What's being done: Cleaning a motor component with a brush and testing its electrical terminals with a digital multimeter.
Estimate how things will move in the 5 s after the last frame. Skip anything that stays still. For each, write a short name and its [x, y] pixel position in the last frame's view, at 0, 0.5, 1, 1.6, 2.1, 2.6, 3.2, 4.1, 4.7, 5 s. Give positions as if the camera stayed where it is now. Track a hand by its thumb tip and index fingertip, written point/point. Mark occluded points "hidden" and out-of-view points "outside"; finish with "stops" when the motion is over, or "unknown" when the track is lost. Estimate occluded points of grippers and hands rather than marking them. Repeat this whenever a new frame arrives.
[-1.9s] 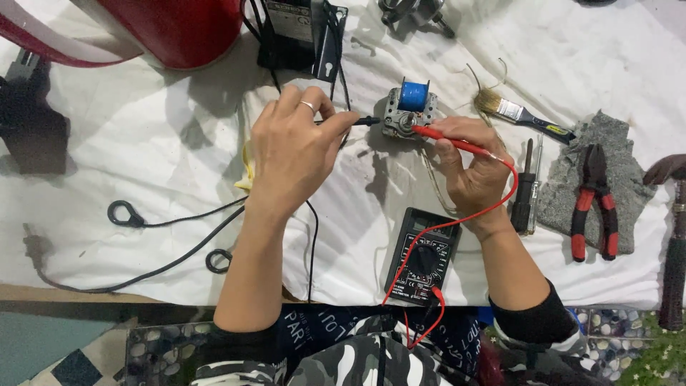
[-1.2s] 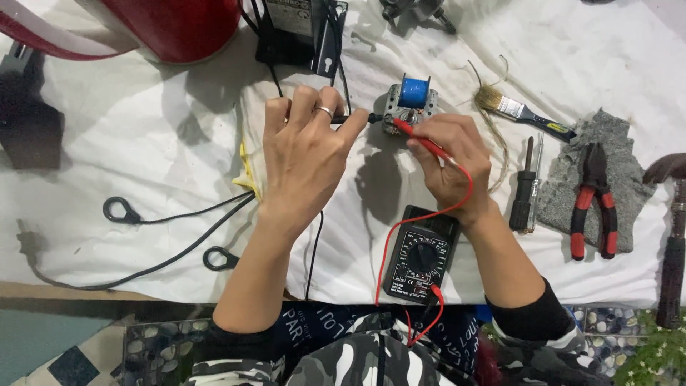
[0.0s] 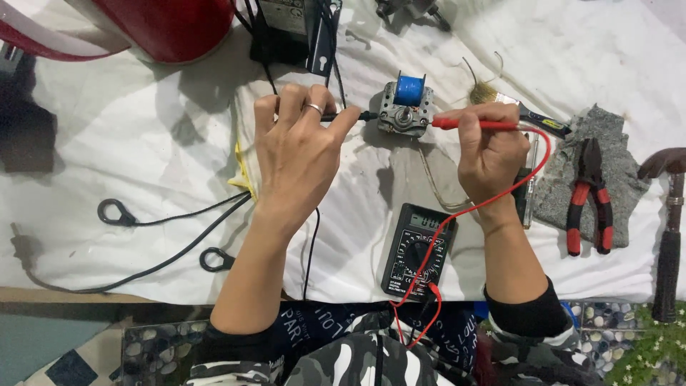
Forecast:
red multimeter probe: [474, 124] [482, 114] [472, 112] [465, 120] [466, 122] [465, 120] [468, 115] [458, 116] stops
black multimeter probe: [337, 117] [336, 107] [358, 108] [360, 110] [362, 111] [361, 112] [371, 111] stops
left hand: [318, 113]/[345, 116] [321, 101]/[342, 98] [347, 101]/[371, 98] [354, 111]/[375, 104] [357, 109]/[378, 103] [359, 112]/[378, 106] [361, 113]/[376, 103] [367, 108]/[374, 106] [365, 119]/[366, 105] [367, 115]/[366, 105]
right hand: [473, 111]/[458, 118] [478, 107]/[466, 107] [467, 106]/[463, 103] [457, 113]/[455, 112] [457, 115]/[456, 115] [461, 113]/[458, 112] [465, 107]/[463, 109] [450, 111]/[449, 110] [447, 114]/[449, 112] [449, 118]/[447, 112]

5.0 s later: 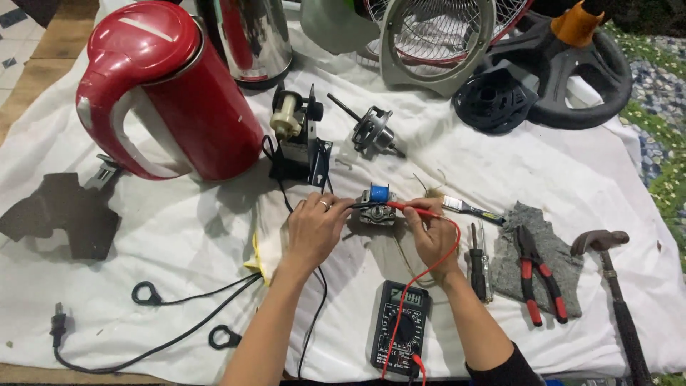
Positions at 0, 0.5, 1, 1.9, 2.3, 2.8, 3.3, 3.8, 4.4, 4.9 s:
black multimeter probe: [354, 206] [352, 205] [352, 205] [347, 193] [352, 193] [351, 193] [351, 193] [352, 192] stops
left hand: [351, 210]/[350, 204] [349, 211]/[350, 201] [351, 209]/[349, 202] [358, 197]/[357, 193] stops

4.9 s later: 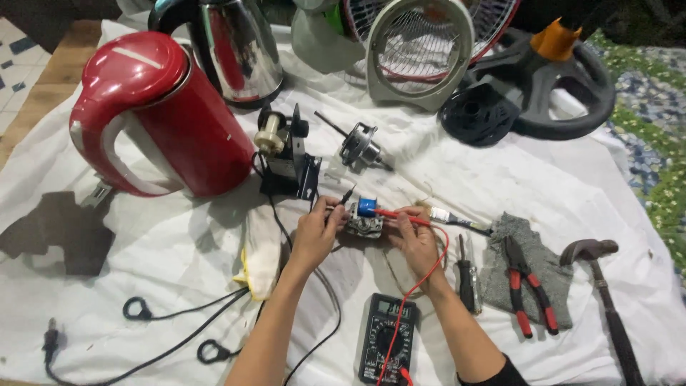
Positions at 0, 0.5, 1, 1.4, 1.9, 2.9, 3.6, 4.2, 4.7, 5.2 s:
red multimeter probe: [402, 217] [416, 222] [393, 232] [410, 217] [407, 215] [409, 213] [432, 232] stops
black multimeter probe: [342, 202] [344, 203] [337, 196] [360, 207] [359, 211] [364, 209] [359, 264] [368, 288] stops
left hand: [343, 205]/[343, 206] [346, 207]/[352, 211] [338, 202]/[336, 201] [360, 212]/[359, 205] [358, 215]/[356, 209] [360, 209]/[364, 205] [379, 297]/[377, 277] [373, 369]/[384, 293] stops
right hand: [402, 213]/[396, 212] [418, 220]/[411, 216] [394, 227]/[388, 223] [405, 212]/[405, 212] [403, 210]/[403, 209] [405, 210]/[405, 211] [472, 263]/[463, 253] [396, 347]/[384, 341] [391, 350]/[390, 340] [396, 344]/[396, 331]

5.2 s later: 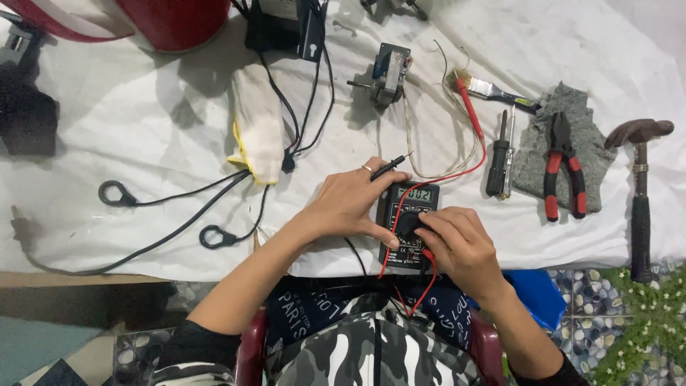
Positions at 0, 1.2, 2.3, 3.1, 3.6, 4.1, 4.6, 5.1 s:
red multimeter probe: [468, 105] [468, 105] [468, 105] [446, 79] [435, 66] [431, 99] [429, 111] [413, 124]
black multimeter probe: [386, 168] [390, 184] [374, 77] [356, 74] [354, 62] [349, 88] [349, 87] [351, 112]
left hand: [399, 253]/[405, 175] [396, 251]/[395, 176] [368, 88]/[378, 68] [349, 85]/[355, 71] [347, 68]/[362, 57] [342, 90]/[351, 86] [343, 91]/[349, 87] [349, 115]/[353, 109]
right hand: [418, 229]/[420, 216] [405, 227]/[414, 223] [517, 120]/[524, 106] [447, 87]/[447, 75] [448, 80]/[440, 60] [445, 109]/[437, 99] [439, 121]/[430, 110] [414, 128]/[411, 124]

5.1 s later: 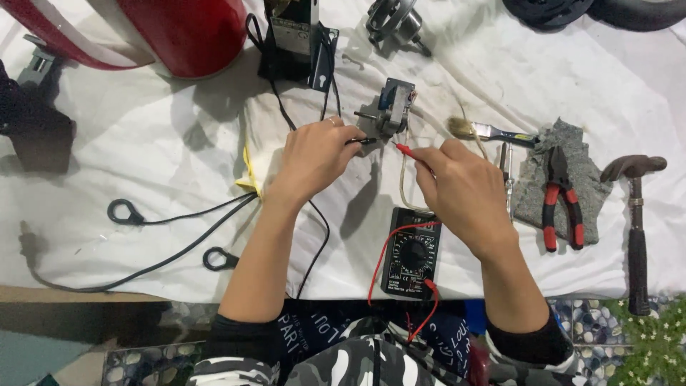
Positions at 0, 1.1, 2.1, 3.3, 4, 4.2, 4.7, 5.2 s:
red multimeter probe: [417, 157] [449, 138] [455, 121] [448, 118] stops
black multimeter probe: [357, 142] [350, 131] [366, 96] [372, 103] [369, 112] stops
left hand: [355, 145]/[359, 139] [353, 134]/[355, 125] [355, 104]/[370, 91] [366, 107]/[364, 103] [361, 115]/[363, 110] stops
right hand: [418, 161]/[415, 156] [452, 149]/[447, 133] [442, 166]/[450, 107] [458, 122]/[447, 116] [463, 120]/[449, 119] [465, 118]/[452, 117] [466, 116]/[455, 115] [458, 119]/[449, 117]

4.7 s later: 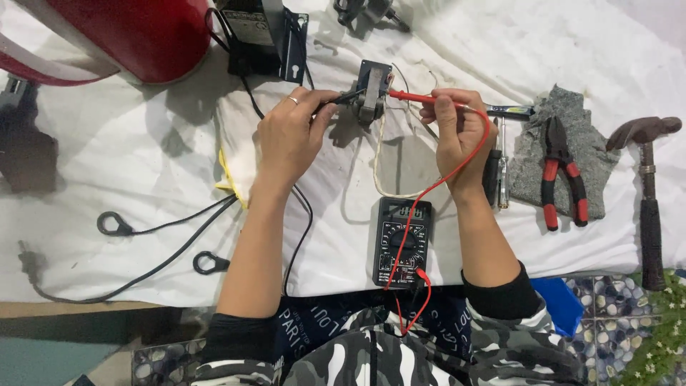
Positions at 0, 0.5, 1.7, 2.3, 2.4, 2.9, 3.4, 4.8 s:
red multimeter probe: [426, 99] [420, 101] [535, 66] [487, 106] [485, 104] [459, 109] [459, 109] [517, 138]
black multimeter probe: [340, 99] [339, 99] [308, 92] [300, 104] [293, 110] [293, 110] [293, 110] [267, 96]
small motor with blue coil: [371, 90] [371, 90] [371, 90] [365, 98] [366, 103] [368, 101] [374, 106] [365, 110]
black-handled screwdriver: [492, 168] [492, 168] [492, 168] [493, 175] [493, 176] [493, 180] [517, 178] [510, 162]
left hand: [334, 104]/[334, 98] [336, 105]/[336, 99] [306, 106]/[310, 82] [347, 119]/[347, 112] [354, 122]/[352, 116] [379, 120]/[375, 111] [384, 131]/[373, 99] [282, 104]/[279, 79]
right hand: [443, 96]/[433, 96] [434, 100]/[427, 98] [522, 83]/[521, 69] [457, 145]/[437, 125] [472, 143]/[457, 120] [484, 149]/[502, 138] [523, 151]/[539, 144] [546, 150]/[550, 141]

